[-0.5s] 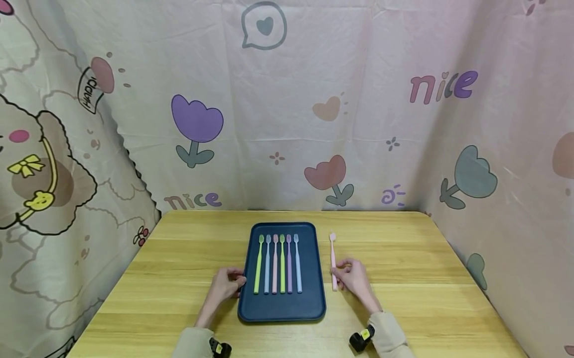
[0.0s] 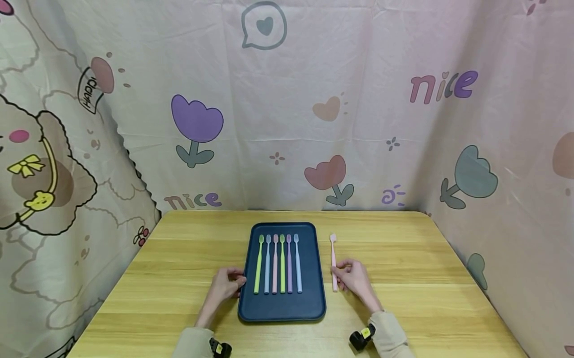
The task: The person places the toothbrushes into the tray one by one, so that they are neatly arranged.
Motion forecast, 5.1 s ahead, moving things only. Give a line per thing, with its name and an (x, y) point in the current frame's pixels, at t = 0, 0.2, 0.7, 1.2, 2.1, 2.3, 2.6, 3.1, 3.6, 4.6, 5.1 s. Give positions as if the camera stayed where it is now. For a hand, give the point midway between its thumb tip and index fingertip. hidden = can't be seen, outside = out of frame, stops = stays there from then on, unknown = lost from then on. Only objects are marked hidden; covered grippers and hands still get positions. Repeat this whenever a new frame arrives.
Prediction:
light pink toothbrush: (334, 263) (334, 263) (333, 263) (333, 263) (331, 259) (329, 259) (327, 259) (319, 259) (313, 260) (308, 262) (307, 263)
right hand: (329, 272) (329, 273) (327, 275) (329, 275) (326, 271) (324, 270) (321, 270) (313, 272) (307, 272) (302, 274) (301, 274)

